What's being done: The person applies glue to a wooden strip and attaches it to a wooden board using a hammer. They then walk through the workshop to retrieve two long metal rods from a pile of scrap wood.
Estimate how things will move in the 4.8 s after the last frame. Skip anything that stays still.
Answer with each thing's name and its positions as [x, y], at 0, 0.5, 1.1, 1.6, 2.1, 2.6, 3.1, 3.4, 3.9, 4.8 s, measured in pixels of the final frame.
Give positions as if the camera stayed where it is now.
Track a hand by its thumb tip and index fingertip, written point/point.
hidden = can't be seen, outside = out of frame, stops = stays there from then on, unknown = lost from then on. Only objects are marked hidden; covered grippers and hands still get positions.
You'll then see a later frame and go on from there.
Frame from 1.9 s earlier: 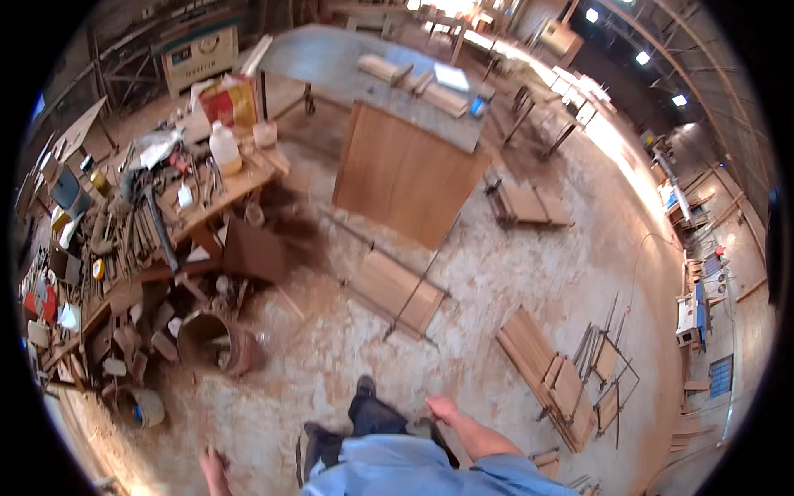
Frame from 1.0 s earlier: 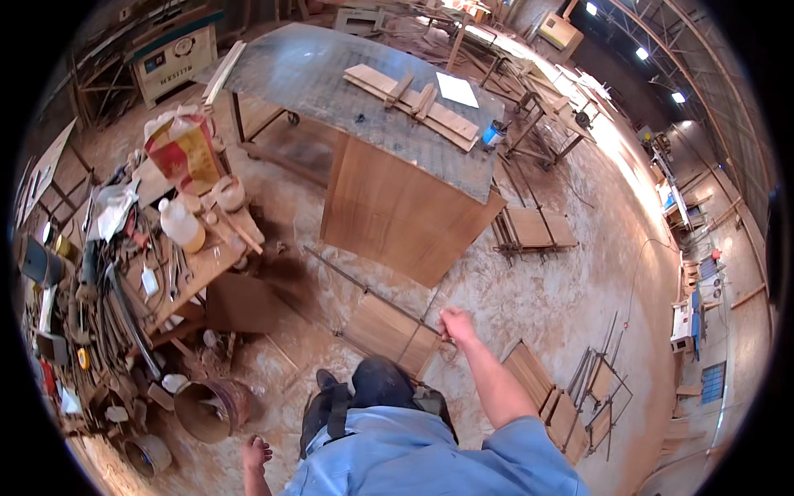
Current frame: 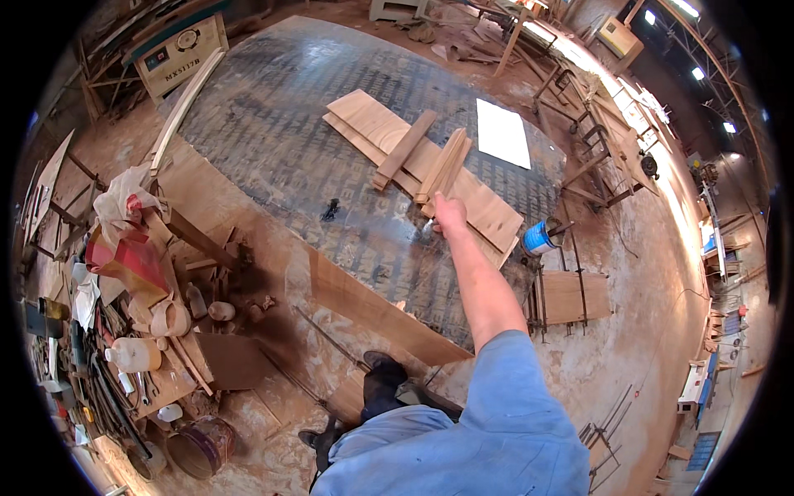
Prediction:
light wooden strip with tenon ends: [450, 170] [448, 157] [437, 169] [434, 155] [433, 169] [242, 279] [243, 395] [241, 412] [245, 425] [249, 436]
light wooden strip: [439, 165] [439, 165] [428, 159] [433, 165] [433, 165] [433, 165] [422, 164] [421, 160] [422, 162] [402, 149]
left hand: [268, 491]/[267, 488] [272, 487]/[271, 485] [273, 493]/[270, 491] [262, 487]/[259, 483] [262, 472]/[253, 465] [280, 348]/[268, 336] [264, 442]/[253, 431] [268, 448]/[255, 446] [267, 462]/[254, 453] [271, 470]/[264, 463]
right hand: [438, 191]/[441, 207] [413, 187]/[419, 196] [420, 183]/[416, 185] [414, 176]/[412, 177] [424, 193]/[417, 193] [298, 370]/[295, 363] [399, 186]/[393, 194] [399, 187]/[393, 190] [410, 189]/[403, 191] [398, 154]/[415, 153]

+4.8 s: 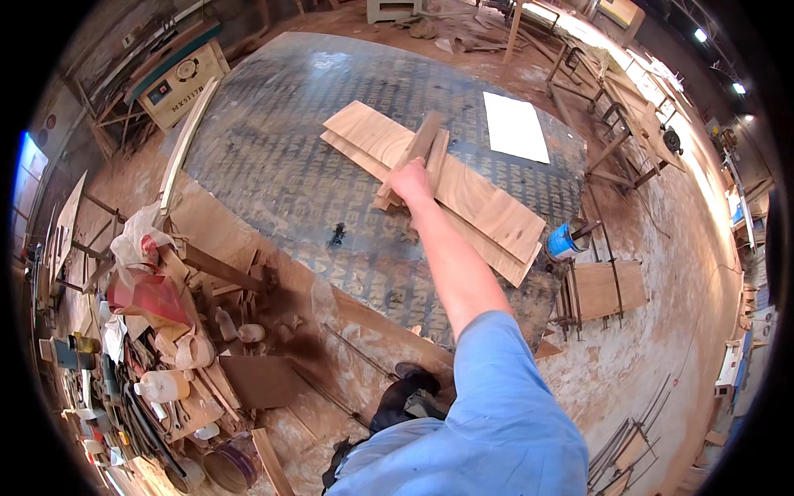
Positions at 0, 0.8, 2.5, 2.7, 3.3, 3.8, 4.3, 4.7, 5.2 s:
light wooden strip with tenon ends: [272, 463] [275, 459] [293, 457] [299, 472] outside outside outside outside outside
dark wooden strip: [413, 153] [427, 163] [407, 179] [407, 179] hidden hidden hidden hidden hidden
left hand: [295, 491]/[289, 485] [297, 492]/[289, 481] [308, 490]/[291, 480] outside/[302, 493] outside outside outside outside outside
right hand: [397, 169]/[417, 164] [412, 196]/[422, 191] [394, 372]/[422, 332] [382, 371]/[401, 315] [324, 494]/[321, 482] outside outside outside outside

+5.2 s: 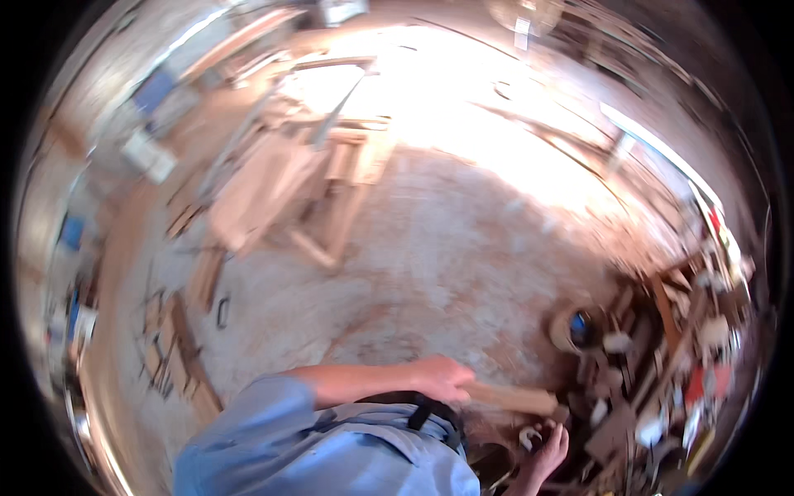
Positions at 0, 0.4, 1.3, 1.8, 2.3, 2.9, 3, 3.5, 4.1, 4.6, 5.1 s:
light wooden strip with tenon ends: [506, 397] [542, 351] [632, 374] [649, 378] [648, 385] [645, 386] [643, 386] [649, 374] [648, 368] [652, 338] [666, 312]
left hand: [467, 398]/[465, 385] [511, 353]/[513, 349] [624, 367]/[619, 363] [642, 371]/[635, 369] [641, 379]/[633, 377] [636, 379]/[629, 377] [636, 378]/[628, 377] [635, 356]/[652, 357] [638, 354]/[654, 358] [634, 337]/[646, 323] [669, 316]/[666, 308]
right hand: [557, 428]/[552, 427] [629, 461]/[627, 456] [659, 449]/[655, 447] [647, 472]/[644, 463] [668, 461]/[665, 455] [669, 454]/[666, 452] [667, 456]/[664, 453] [671, 451]/[668, 447] [669, 441]/[665, 438] [674, 463]/[673, 458] [658, 438]/[656, 438]

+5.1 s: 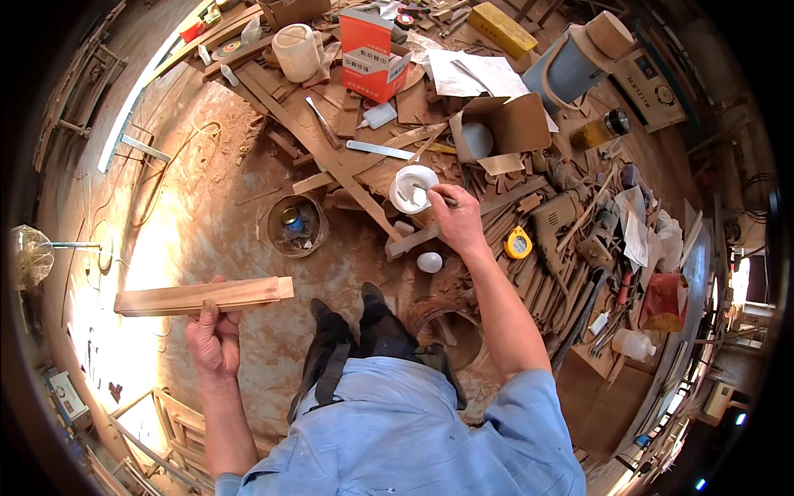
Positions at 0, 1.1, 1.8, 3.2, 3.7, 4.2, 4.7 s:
light wooden strip with tenon ends: [205, 296] [202, 279] [212, 282] [201, 289] [184, 315] [191, 327] [194, 380]
thin dark glue brush: [437, 195] [370, 240] [362, 258] [461, 201] [444, 186] [444, 186] hidden
left hand: [205, 301]/[205, 280] [215, 283]/[200, 254] [204, 275]/[212, 277] [206, 286]/[203, 273] [201, 312]/[185, 290] [215, 322]/[201, 297] [231, 388]/[211, 364]
right hand: [434, 195]/[436, 189] [416, 214]/[401, 226] [421, 246]/[401, 254] [466, 206]/[460, 204] [503, 236]/[494, 240] [555, 336]/[563, 341] [506, 297]/[505, 301]

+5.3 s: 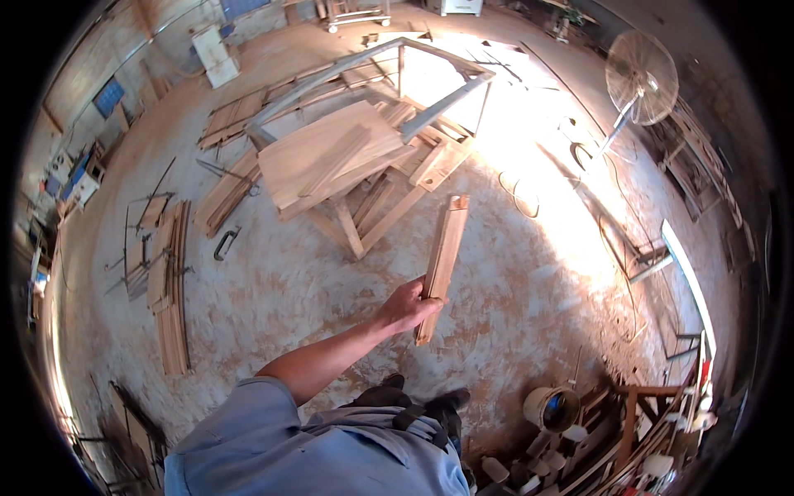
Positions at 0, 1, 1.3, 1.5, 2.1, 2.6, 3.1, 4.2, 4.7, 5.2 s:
light wooden strip with tenon ends: [440, 269] [440, 162] [443, 166] [428, 181] [395, 192] [386, 185] [436, 123] hidden [259, 111] [254, 85]
black claw hammer: hidden [429, 155] [419, 147] [401, 159] [377, 166] [367, 165] [409, 104] [279, 74] [285, 25] [341, 53]
grooved wooden rail: [335, 161] [335, 161] [349, 160] [349, 159] [291, 147] [281, 104] [280, 89] [284, 95] [274, 106] [275, 83]
wide wooden board: [328, 154] [328, 154] [328, 154] [328, 154] [343, 172] [328, 117] [325, 106] [324, 114] [329, 115] [321, 99]
left hand: [440, 303]/[446, 287] [414, 161]/[407, 155] [350, 178]/[338, 165] [344, 178]/[337, 174] [290, 141]/[289, 148] [278, 110]/[276, 107] [281, 120]/[274, 114] [291, 105]/[286, 97] [288, 104]/[284, 106] [285, 94]/[281, 92]
right hand: [582, 468]/[570, 466] [442, 164]/[434, 174] [441, 163]/[436, 174] [427, 175]/[419, 186] [398, 184]/[391, 192] [392, 175]/[380, 182] [431, 117]/[428, 126] [295, 86]/[290, 76] [321, 43]/[332, 45] [352, 86]/[361, 88]

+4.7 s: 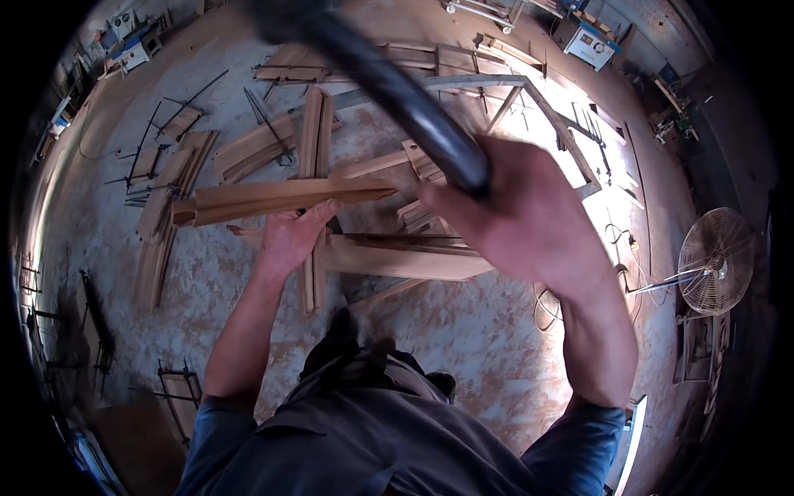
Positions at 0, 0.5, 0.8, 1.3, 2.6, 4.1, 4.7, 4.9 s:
light wooden strip with tenon ends: [285, 198] [286, 178] [300, 126] [329, 112] [372, 188] [366, 241] stops
black claw hammer: [378, 81] [459, 171] [464, 168] [451, 169] [453, 173] [499, 225] [501, 339] [493, 344]
grooved wooden rail: [313, 198] [326, 172] [342, 150] [362, 150] [359, 185] [318, 186] [337, 209] [342, 200]
wide wooden board: [391, 257] [385, 252] [390, 244] [385, 245] [389, 255] [376, 259] [332, 257] [326, 249]
left hand: [336, 202]/[331, 191] [333, 210]/[328, 191] [354, 198]/[344, 172] [370, 210]/[356, 175] [356, 247]/[358, 211] [339, 248]/[334, 242] [335, 278]/[334, 265] [336, 271]/[335, 258]
right hand: [438, 193]/[459, 195] [447, 228]/[459, 233] [446, 225]/[460, 230] [443, 227]/[459, 227] [443, 228]/[459, 229] [493, 317]/[515, 300] [466, 390]/[487, 385] [461, 396]/[477, 384]

